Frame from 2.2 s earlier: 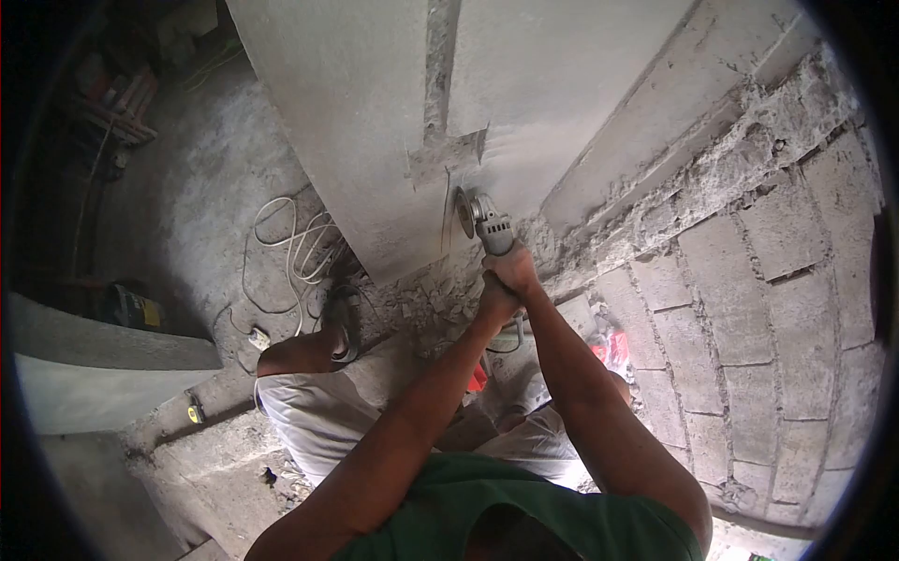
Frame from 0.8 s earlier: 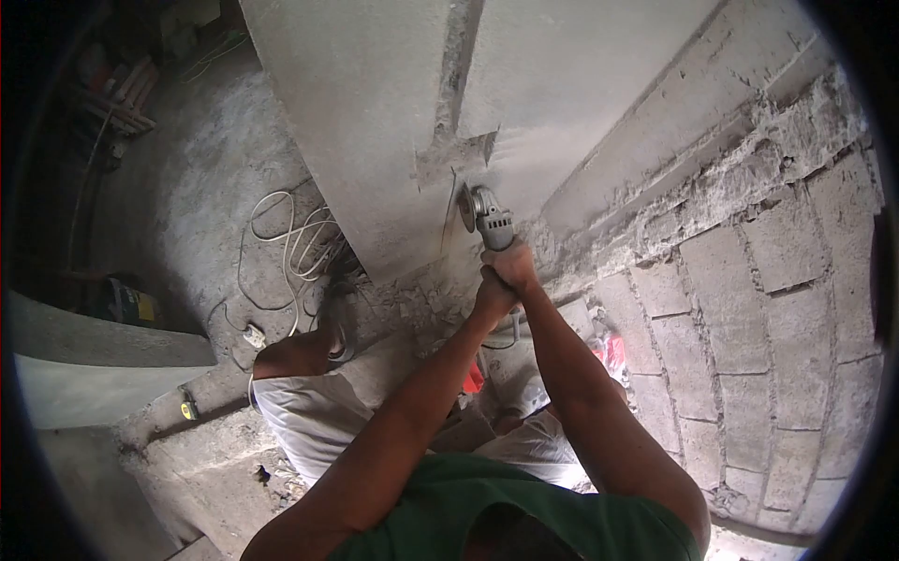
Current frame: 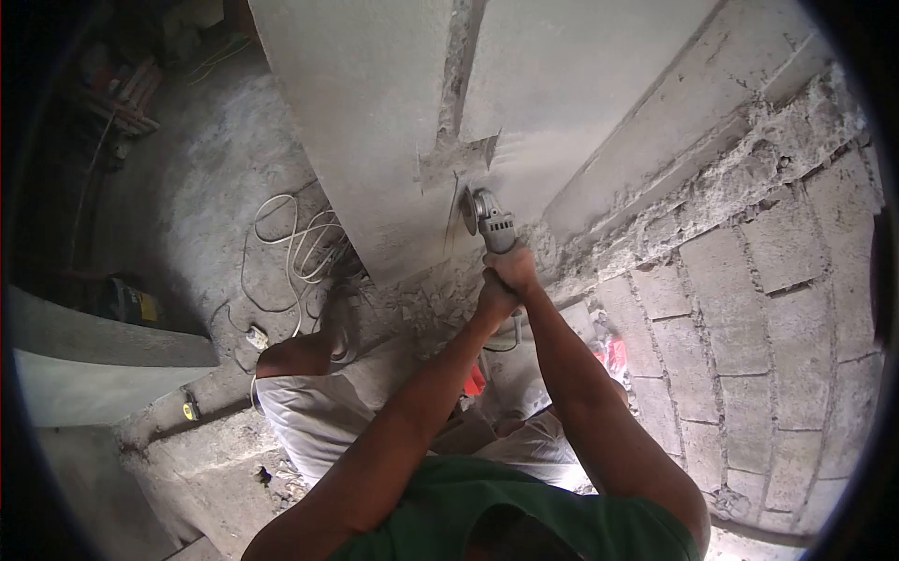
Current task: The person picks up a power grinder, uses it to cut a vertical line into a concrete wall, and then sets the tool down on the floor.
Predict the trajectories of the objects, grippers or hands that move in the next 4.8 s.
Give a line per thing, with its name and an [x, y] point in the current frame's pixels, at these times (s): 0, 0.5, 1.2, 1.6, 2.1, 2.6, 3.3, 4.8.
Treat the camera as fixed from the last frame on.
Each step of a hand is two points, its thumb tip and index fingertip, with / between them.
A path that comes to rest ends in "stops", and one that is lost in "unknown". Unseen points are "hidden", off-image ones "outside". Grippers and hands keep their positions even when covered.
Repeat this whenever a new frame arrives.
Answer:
gray angle grinder: [496, 230] [500, 228] [503, 224] [506, 218] [503, 213] [500, 219] [494, 236] [547, 295]
left hand: [531, 286]/[501, 267] [535, 286]/[505, 269] [538, 285]/[506, 265] [539, 280]/[504, 259] [537, 278]/[503, 253] [535, 278]/[500, 259] [528, 293]/[499, 277] [526, 357]/[520, 315]
right hand: [489, 251]/[507, 242] [494, 252]/[511, 243] [494, 249]/[514, 239] [497, 242]/[516, 233] [495, 240]/[514, 230] [492, 243]/[509, 235] [487, 260]/[503, 252] [537, 303]/[531, 299]

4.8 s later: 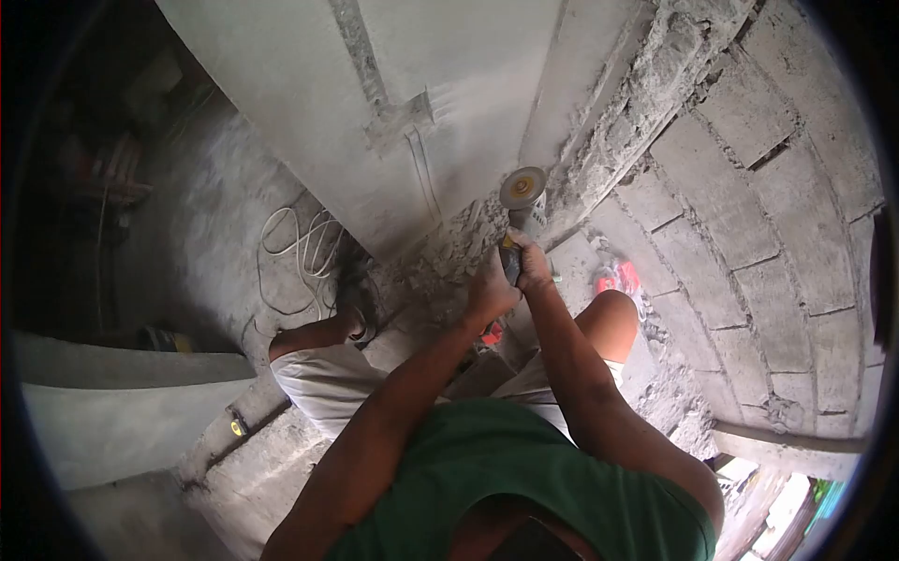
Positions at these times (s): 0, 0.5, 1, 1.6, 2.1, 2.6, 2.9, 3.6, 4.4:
gray angle grinder: [517, 217] [498, 223] [438, 248] [197, 320] [200, 416] [214, 430] [217, 424] [236, 402] [242, 399]
left hand: [513, 280]/[497, 242] [514, 299]/[479, 243] [480, 307]/[416, 255] [265, 319]/[235, 310] [199, 388]/[199, 391] [203, 405]/[203, 405] [209, 401]/[209, 402] [236, 379]/[234, 378] [243, 377]/[248, 379]
right hand: [510, 227]/[506, 226] [488, 241]/[487, 244] [426, 263]/[427, 252] [215, 340]/[218, 309] [286, 222]/[275, 198] [342, 271]/[334, 253] [328, 382]/[310, 362] [290, 370]/[277, 354] [314, 302]/[308, 291]

